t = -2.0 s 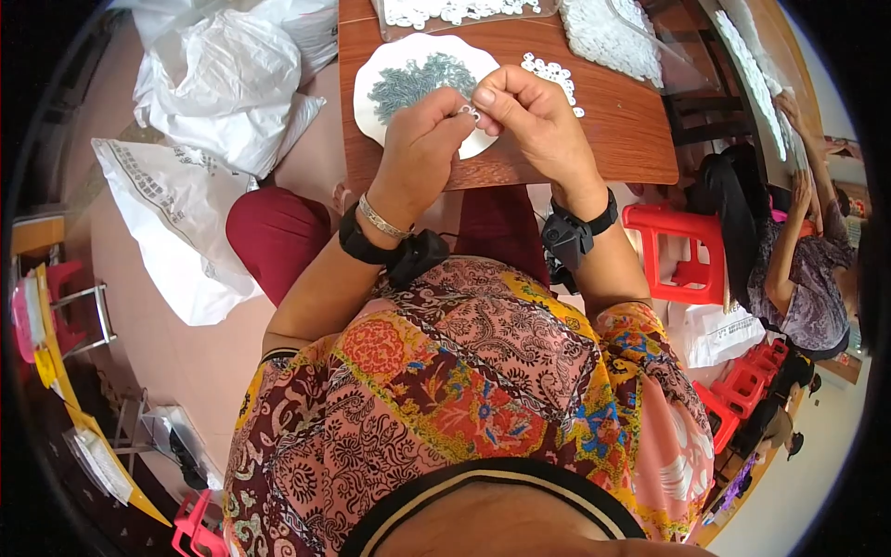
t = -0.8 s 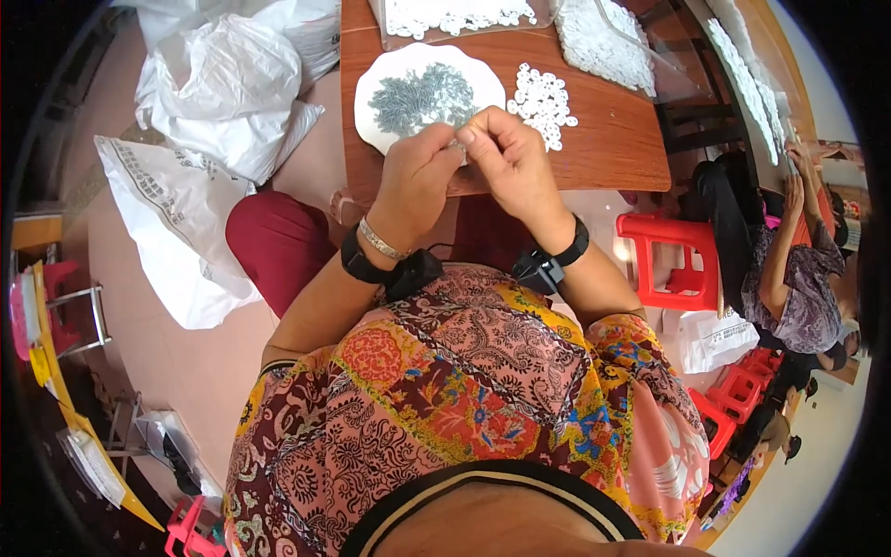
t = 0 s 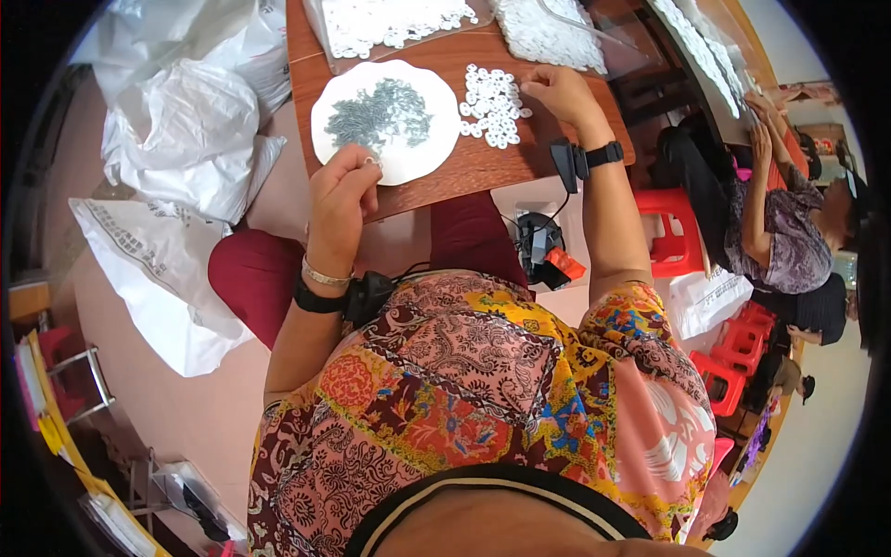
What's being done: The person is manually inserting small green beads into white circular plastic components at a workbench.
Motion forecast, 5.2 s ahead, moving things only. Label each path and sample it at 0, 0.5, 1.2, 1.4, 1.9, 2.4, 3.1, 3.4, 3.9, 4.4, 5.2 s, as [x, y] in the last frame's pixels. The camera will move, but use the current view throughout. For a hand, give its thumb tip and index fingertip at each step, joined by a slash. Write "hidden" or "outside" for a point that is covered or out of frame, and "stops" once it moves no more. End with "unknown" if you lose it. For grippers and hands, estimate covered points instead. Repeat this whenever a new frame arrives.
small white plastic insert: [372, 162] [398, 166] [406, 156] [401, 159] [388, 154] [393, 157] [398, 162] [399, 163] [412, 151] [504, 116] [532, 110]
white circular plastic housing: [525, 111] [522, 116] [416, 140] [419, 140] [409, 144] [406, 142] [408, 144] [410, 144] [430, 125] [521, 104] [550, 102]
left hand: [372, 166]/[376, 181] [397, 172]/[401, 184] [410, 161]/[415, 175] [403, 163]/[410, 177] [384, 156]/[395, 168] [396, 163]/[401, 175] [400, 167]/[404, 179] [401, 168]/[405, 180] [414, 157]/[418, 169] [501, 121]/[496, 137] [529, 115]/[521, 127]
right hand: [523, 88]/[525, 85] [523, 119]/[529, 111] [428, 141]/[415, 131] [426, 145]/[411, 135] [414, 151]/[405, 143] [417, 137]/[401, 132] [417, 142]/[405, 137] [420, 142]/[406, 138] [440, 123]/[424, 117] [533, 104]/[519, 92] [562, 101]/[548, 93]

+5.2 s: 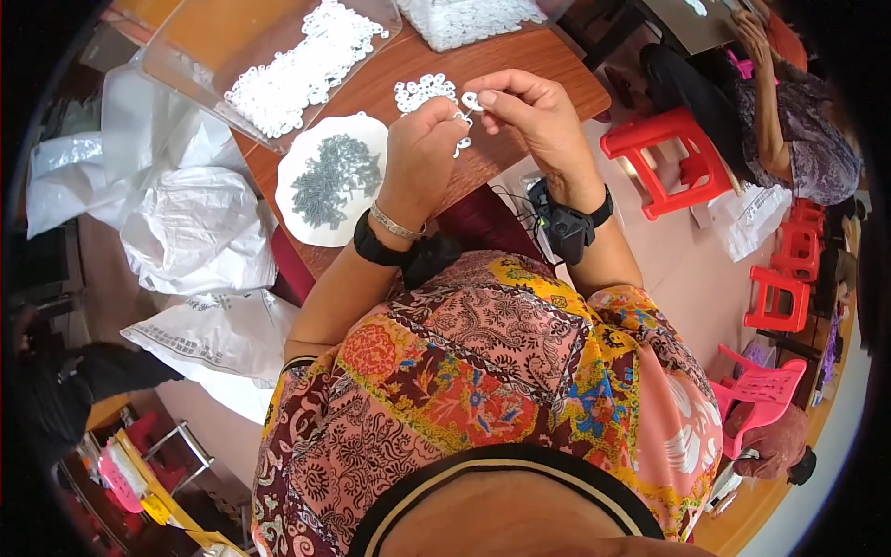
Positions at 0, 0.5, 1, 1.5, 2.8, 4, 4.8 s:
small white plastic insert: [461, 116] [437, 130] [427, 137] [424, 139] hidden hidden hidden
white circular plastic housing: [472, 100] [447, 115] [431, 131] [433, 139] [425, 165] [422, 176] [426, 169]
left hand: [458, 124]/[458, 136] [440, 140]/[442, 155] [428, 148]/[433, 162] [420, 141]/[434, 162] [406, 158]/[427, 175] [402, 168]/[420, 191] [404, 163]/[423, 177]
right hand: [483, 95]/[467, 91] [461, 109]/[445, 106] [444, 125]/[430, 120] [438, 155]/[427, 126] [421, 173]/[419, 155] [418, 187]/[420, 169] [424, 182]/[417, 155]

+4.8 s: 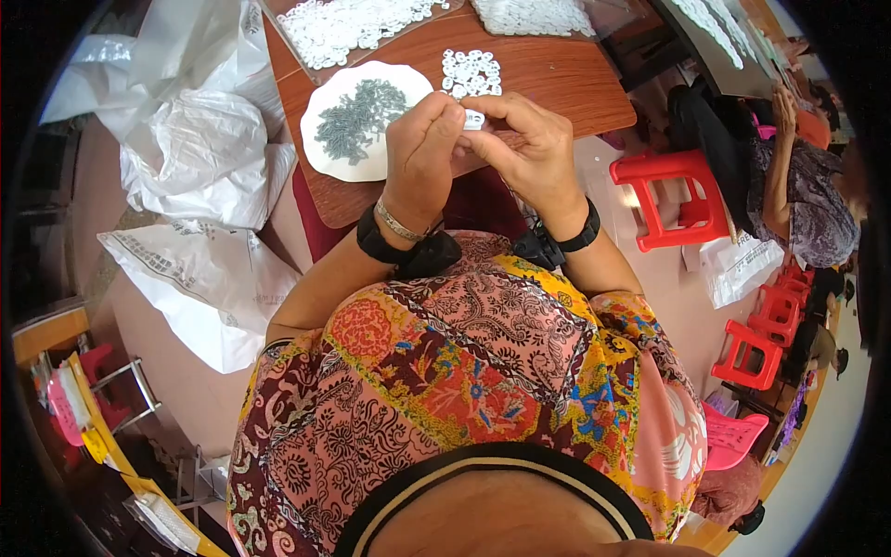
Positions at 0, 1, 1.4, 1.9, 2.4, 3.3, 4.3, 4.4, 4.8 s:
white circular plastic housing: [473, 120] [485, 69] [449, 54] hidden hidden hidden hidden hidden hidden
small white plastic insert: hidden hidden hidden hidden [398, 97] [378, 146] [367, 138] stops
left hand: [455, 107]/[467, 128] [338, 131]/[355, 146] [361, 164]/[376, 184] [361, 168]/[373, 185] [368, 140]/[388, 155] [364, 151]/[375, 163] [342, 154]/[349, 169] [343, 154]/[350, 169] [356, 138]/[362, 153]
right hand: [467, 133]/[469, 105] [485, 72]/[488, 69] [450, 79]/[446, 72] [454, 53]/[453, 48] [404, 94]/[395, 89] [392, 140]/[389, 132] [401, 119]/[403, 118] [399, 129]/[399, 128] [392, 130]/[394, 126]

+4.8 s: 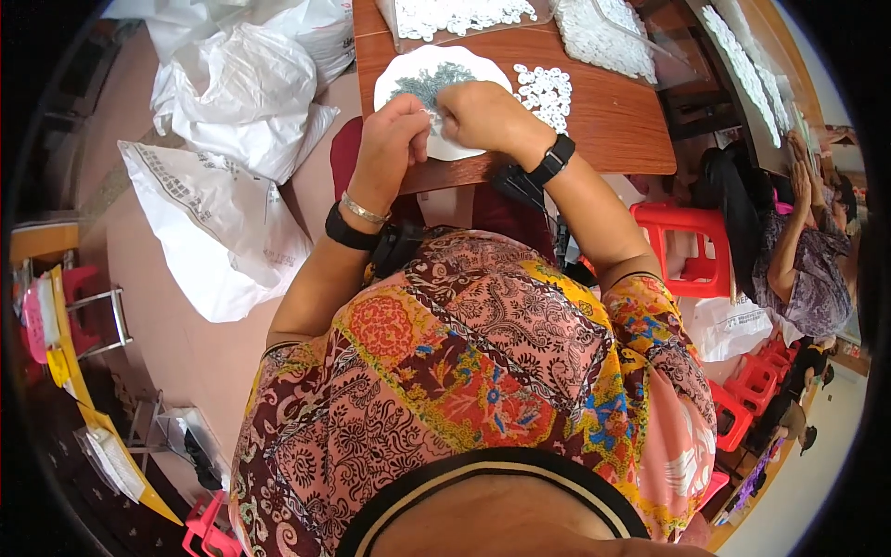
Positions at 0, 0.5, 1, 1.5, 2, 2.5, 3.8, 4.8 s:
small white plastic insert: [426, 111] [470, 102] [485, 111] [485, 117] [486, 123] [485, 125] [469, 125] [440, 116]
left hand: [420, 114]/[422, 130] [466, 104]/[464, 118] [480, 113]/[472, 119] [479, 122]/[468, 127] [481, 124]/[466, 129] [481, 130]/[466, 133] [462, 123]/[456, 130] [436, 120]/[439, 134]
right hand: [450, 117]/[453, 113] [483, 102]/[475, 95] [495, 97]/[487, 103] [493, 105]/[489, 114] [490, 110]/[489, 122] [489, 115]/[489, 126] [475, 125]/[474, 138] [514, 59]/[518, 55]

